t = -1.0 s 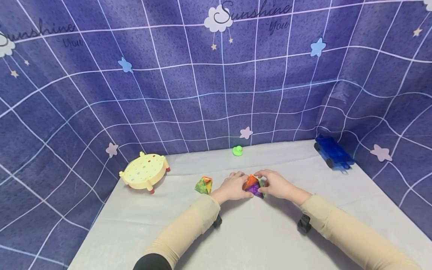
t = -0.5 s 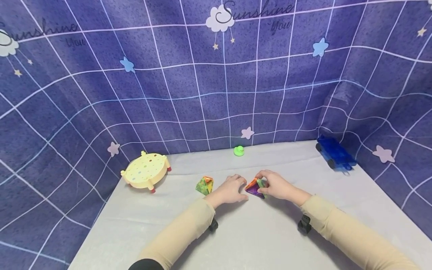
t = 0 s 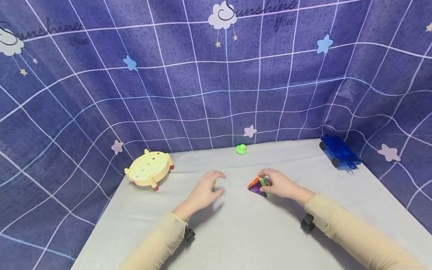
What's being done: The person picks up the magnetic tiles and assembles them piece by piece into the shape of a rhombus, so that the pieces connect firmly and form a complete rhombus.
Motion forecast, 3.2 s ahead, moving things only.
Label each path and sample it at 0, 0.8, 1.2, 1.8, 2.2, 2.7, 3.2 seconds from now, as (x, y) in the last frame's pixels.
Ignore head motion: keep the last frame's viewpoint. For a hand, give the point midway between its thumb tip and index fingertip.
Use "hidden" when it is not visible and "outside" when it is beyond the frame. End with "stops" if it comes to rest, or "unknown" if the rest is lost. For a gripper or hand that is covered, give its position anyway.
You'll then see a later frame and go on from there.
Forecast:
green and yellow magnetic tile pyramid: (213, 184) (207, 184) (208, 184) (216, 185) (227, 185) (235, 185) (237, 184)
left hand: (220, 184) (204, 182) (206, 183) (214, 184) (224, 185) (232, 183) (233, 184)

